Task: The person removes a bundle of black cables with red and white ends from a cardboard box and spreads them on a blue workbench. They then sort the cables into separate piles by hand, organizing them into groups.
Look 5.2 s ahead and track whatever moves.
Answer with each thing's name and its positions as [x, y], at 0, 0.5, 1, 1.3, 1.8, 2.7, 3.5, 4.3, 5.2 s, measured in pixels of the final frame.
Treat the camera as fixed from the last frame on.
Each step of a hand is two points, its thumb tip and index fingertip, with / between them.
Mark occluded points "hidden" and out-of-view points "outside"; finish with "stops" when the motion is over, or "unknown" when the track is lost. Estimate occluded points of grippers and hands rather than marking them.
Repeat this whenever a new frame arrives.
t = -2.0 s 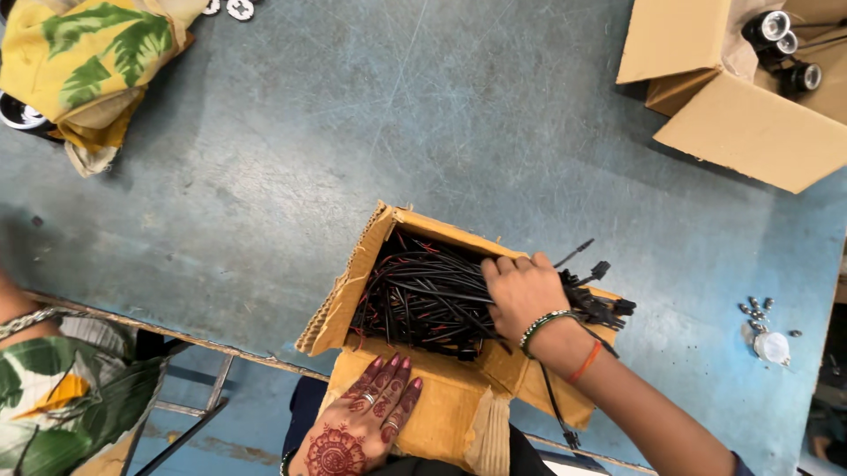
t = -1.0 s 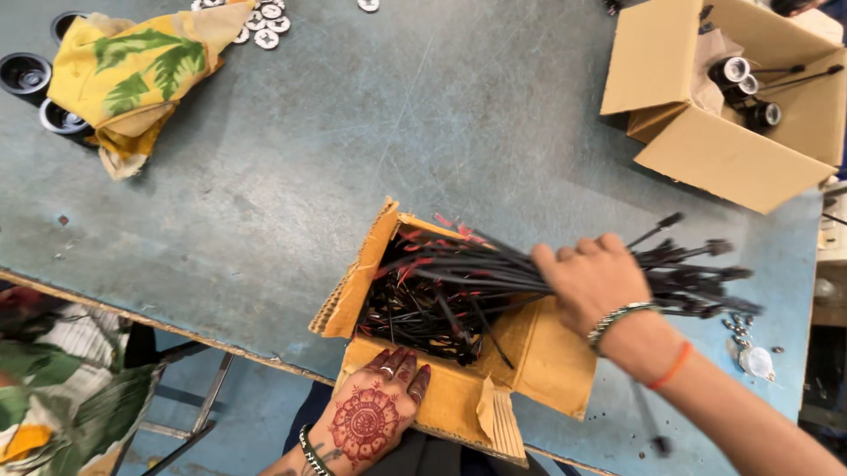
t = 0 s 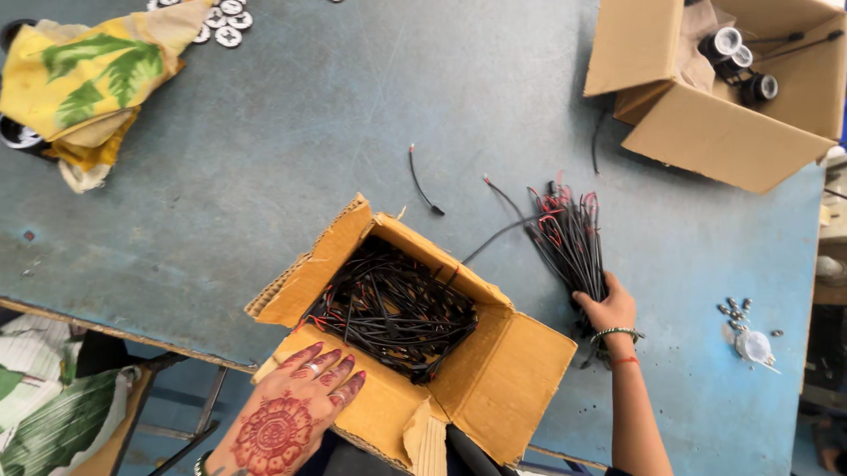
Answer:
worn brown cardboard box: [394, 320] [337, 309] [328, 294] [322, 280] [325, 279] [308, 287] [305, 282] [362, 246] [444, 233]
aligned bundle of black cables with red ends: [577, 258] [637, 278] [605, 283] [580, 262] [611, 240] [558, 280] stops
tangled pile of black cables: [390, 311] [347, 300] [339, 286] [335, 276] [338, 275] [315, 282] hidden hidden hidden
left hand: [317, 398]/[337, 368] [240, 317]/[282, 306] [220, 340]/[262, 314] [218, 313]/[255, 288] [237, 319]/[216, 278] [220, 346]/[224, 311] [388, 317]/[409, 279] [216, 203]/[257, 198] [438, 378]/[441, 280]
right hand: [577, 296]/[598, 278] [646, 299]/[654, 279] [641, 293]/[638, 278] [579, 280]/[627, 258] [613, 266]/[630, 242] [414, 416]/[419, 360] [421, 286]/[358, 264] [438, 291]/[405, 251] [477, 284]/[473, 263]

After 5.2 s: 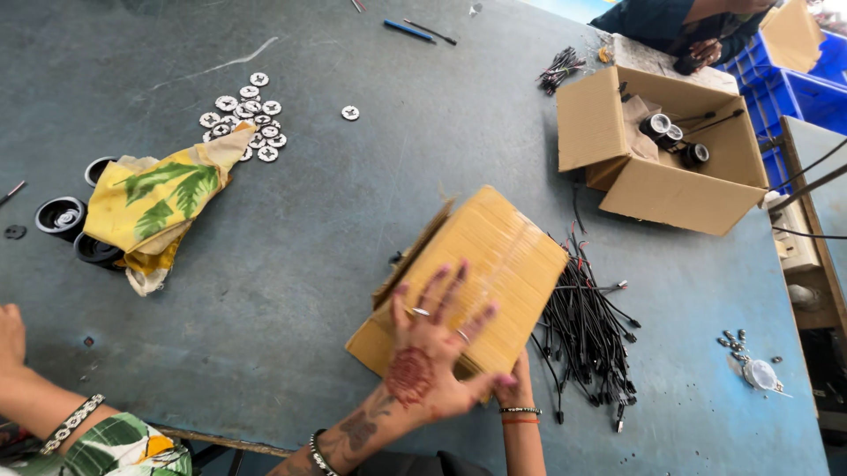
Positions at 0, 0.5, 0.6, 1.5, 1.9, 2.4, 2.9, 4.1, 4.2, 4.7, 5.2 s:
worn brown cardboard box: [470, 291] [404, 233] [382, 199] [296, 179] [309, 186] [304, 181] stops
tangled pile of black cables: hidden [432, 333] [432, 333] [432, 333] [432, 333] [432, 333] [432, 333] [465, 318] [465, 319] [469, 313] [465, 319]
small black ring washer: hidden hidden hidden hidden hidden [288, 343] [264, 343] [264, 343] [264, 343] hidden hidden
left hand: [510, 383]/[497, 303] [297, 265]/[292, 221] [236, 267]/[257, 206] [271, 265]/[241, 248] [269, 270]/[262, 255] [251, 252]/[248, 234] [364, 308]/[359, 306] [388, 343]/[377, 322] [381, 333]/[372, 316] [416, 279]/[416, 257] [404, 296]/[395, 289]
right hand: [506, 333]/[498, 315] [485, 260]/[490, 224] [471, 228]/[473, 191] [391, 263]/[385, 268] [406, 309]/[397, 300] [304, 349]/[300, 334] [452, 320]/[494, 309] [533, 360]/[535, 337] [536, 361]/[538, 340] [522, 358]/[546, 348] [521, 358]/[527, 342]

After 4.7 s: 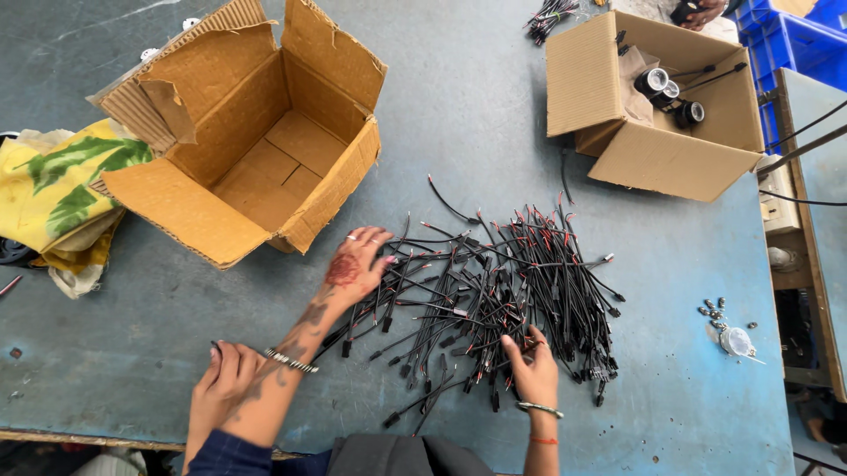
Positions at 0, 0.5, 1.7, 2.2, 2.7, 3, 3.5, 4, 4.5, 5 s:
tangled pile of black cables: [450, 304] [444, 310] [433, 313] [431, 316] [432, 314] [428, 312] [432, 312] [437, 319] [434, 317] [404, 323]
left hand: [390, 260]/[390, 235] [377, 278]/[368, 269] [302, 280]/[307, 270] [297, 314]/[293, 298] [290, 314]/[285, 300] [306, 300]/[299, 289] [344, 315]/[323, 300] [342, 325]/[329, 308] [424, 341]/[398, 312] [362, 335]/[357, 311]
right hand: [503, 338]/[526, 325] [501, 337]/[507, 320] [499, 346]/[509, 349] [503, 359]/[509, 356] [519, 355]/[521, 348] [473, 345]/[498, 341] [479, 342]/[493, 335] [514, 354]/[517, 340] [441, 339]/[451, 322] [499, 354]/[496, 326]

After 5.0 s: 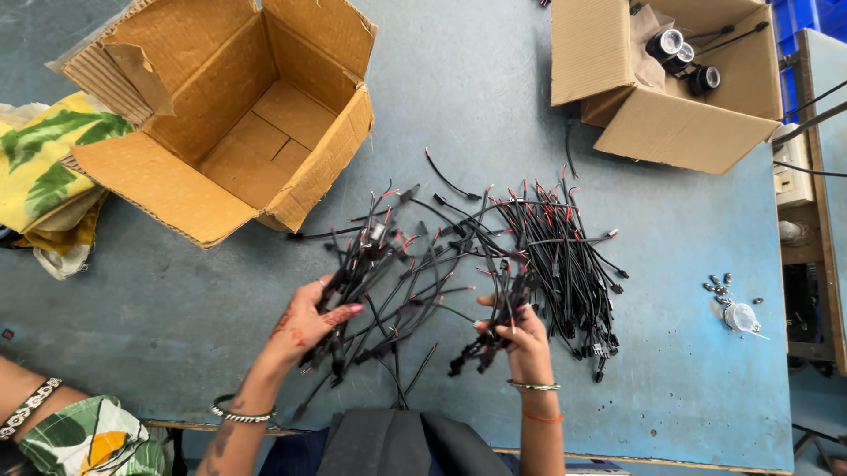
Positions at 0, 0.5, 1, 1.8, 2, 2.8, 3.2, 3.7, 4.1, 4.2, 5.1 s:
aligned bundle of black cables with red ends: [561, 267] [561, 267] [561, 267] [561, 267] [561, 267] [561, 267] [561, 267] [561, 267] [561, 267] [566, 261] [528, 279]
tangled pile of black cables: [404, 297] [393, 305] [383, 305] [378, 299] stops
small handful of black connector cables: hidden hidden hidden [265, 292] [269, 280] [287, 279] [310, 261] [441, 284] [437, 285] [434, 288] [514, 303]
left hand: [361, 309]/[356, 285] [329, 304]/[322, 282] [300, 284]/[293, 267] [271, 284]/[279, 298] [290, 285]/[289, 288] [305, 280]/[309, 281] [323, 270]/[334, 280] [432, 296]/[442, 304] [436, 304]/[442, 318] [433, 307]/[439, 320] [537, 312]/[531, 315]
right hand: [500, 329]/[497, 302] [516, 321]/[510, 300] [510, 317]/[516, 293] [498, 335]/[511, 323] [463, 338]/[476, 320] [497, 260]/[500, 253] [492, 286]/[496, 283] [449, 327]/[454, 326] [527, 314]/[535, 310] [575, 306]/[594, 296] [545, 305]/[564, 281]

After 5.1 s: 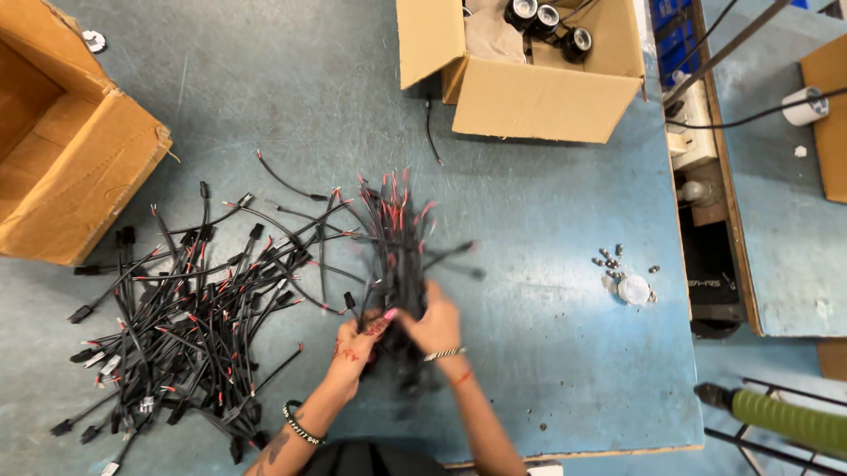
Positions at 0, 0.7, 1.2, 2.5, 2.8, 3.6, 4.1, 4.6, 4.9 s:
aligned bundle of black cables with red ends: [400, 278] [450, 295] stops
small handful of black connector cables: [363, 311] [311, 333] [258, 327] [284, 343] [233, 356] [458, 234] [396, 257] [294, 364] [217, 404]
small handful of black cables with red tips: hidden hidden hidden [485, 259] [498, 264] [555, 195] [481, 176] [421, 119] [415, 130]
left hand: [386, 319]/[388, 322] [331, 346]/[321, 352] [273, 331]/[284, 343] [279, 360]/[266, 348] [243, 355]/[242, 349] [455, 249]/[444, 226] [394, 272]/[388, 270] [285, 389]/[292, 380] [213, 417]/[225, 410]
right hand: [394, 310]/[422, 280] [491, 301]/[486, 293] [523, 292]/[522, 281] [496, 268]/[501, 268] [482, 275]/[486, 290] [546, 210]/[542, 204] [499, 171]/[492, 167] [424, 136]/[442, 130] [429, 146]/[437, 144]

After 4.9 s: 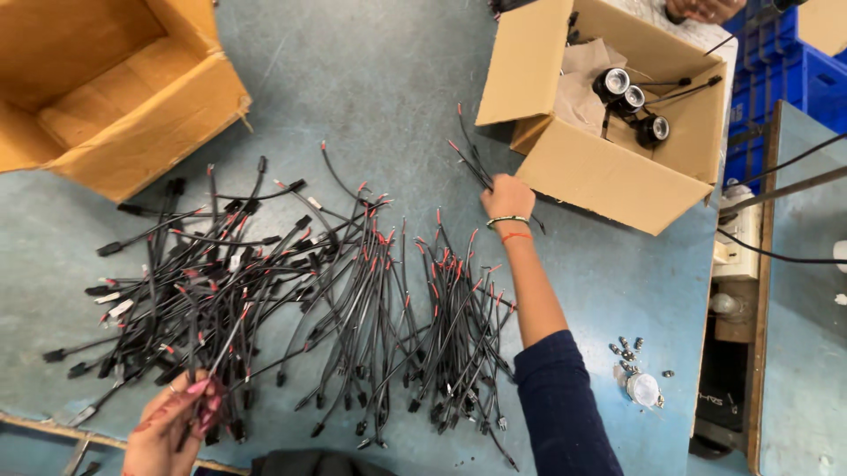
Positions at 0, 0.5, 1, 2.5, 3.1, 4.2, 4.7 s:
small handful of black connector cables: [205, 373] [212, 373] [258, 456] [276, 330] [277, 323] [246, 325] [263, 348]
small handful of black cables with red tips: [479, 169] [340, 208] [343, 468] [543, 415] [539, 367] [509, 312] [516, 309]
left hand: [198, 385]/[210, 381] [192, 375]/[212, 349] outside/[278, 475] [286, 346]/[279, 340] [285, 342]/[275, 334] [259, 342]/[252, 333] [271, 348]/[282, 354]
right hand: [487, 188]/[495, 188] [339, 232]/[343, 223] outside [547, 444]/[539, 456] [548, 401]/[560, 395] [511, 344]/[534, 324] [530, 337]/[537, 335]

